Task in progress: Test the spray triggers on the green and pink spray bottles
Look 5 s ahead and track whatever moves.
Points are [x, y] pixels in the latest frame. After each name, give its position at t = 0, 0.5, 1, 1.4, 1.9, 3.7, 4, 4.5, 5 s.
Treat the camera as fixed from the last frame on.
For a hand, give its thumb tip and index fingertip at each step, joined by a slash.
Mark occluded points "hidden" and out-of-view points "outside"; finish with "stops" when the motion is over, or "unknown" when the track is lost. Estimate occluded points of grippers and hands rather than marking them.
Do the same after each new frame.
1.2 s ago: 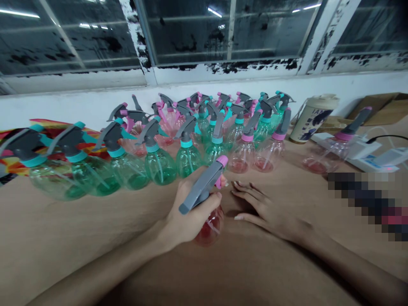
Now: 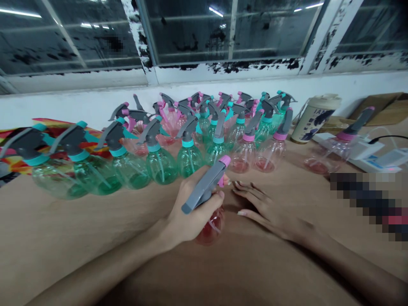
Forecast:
pink spray bottle with grey trigger: [210, 212] [210, 214] [211, 215] [227, 211] [319, 175] [304, 148] stops
pink spray bottle with grey trigger: [333, 150] [333, 150] [333, 150] [333, 150] [333, 150] [338, 146] [381, 148] [250, 196] [230, 212]
left hand: [219, 191]/[222, 189] [220, 189]/[220, 191] [229, 191]/[225, 177] [235, 208]/[230, 176] [229, 218]/[233, 199] [230, 217]/[233, 198] [231, 216]/[234, 199] [229, 200]/[224, 178] [241, 194]/[236, 164]
right hand: [241, 214]/[233, 190] [241, 214]/[233, 188] [208, 250]/[213, 196] [220, 239]/[229, 196] [312, 188]/[317, 167] [330, 140]/[344, 135] [362, 149]/[379, 137] [236, 209]/[247, 181] [216, 259]/[219, 191]

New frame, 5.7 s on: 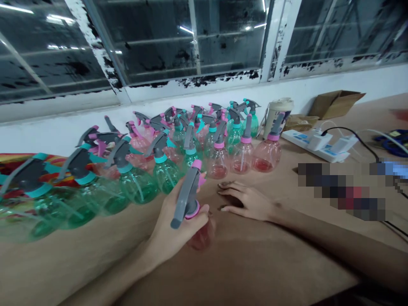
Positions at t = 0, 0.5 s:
left hand: [205, 204]/[203, 176] [199, 201]/[205, 190]

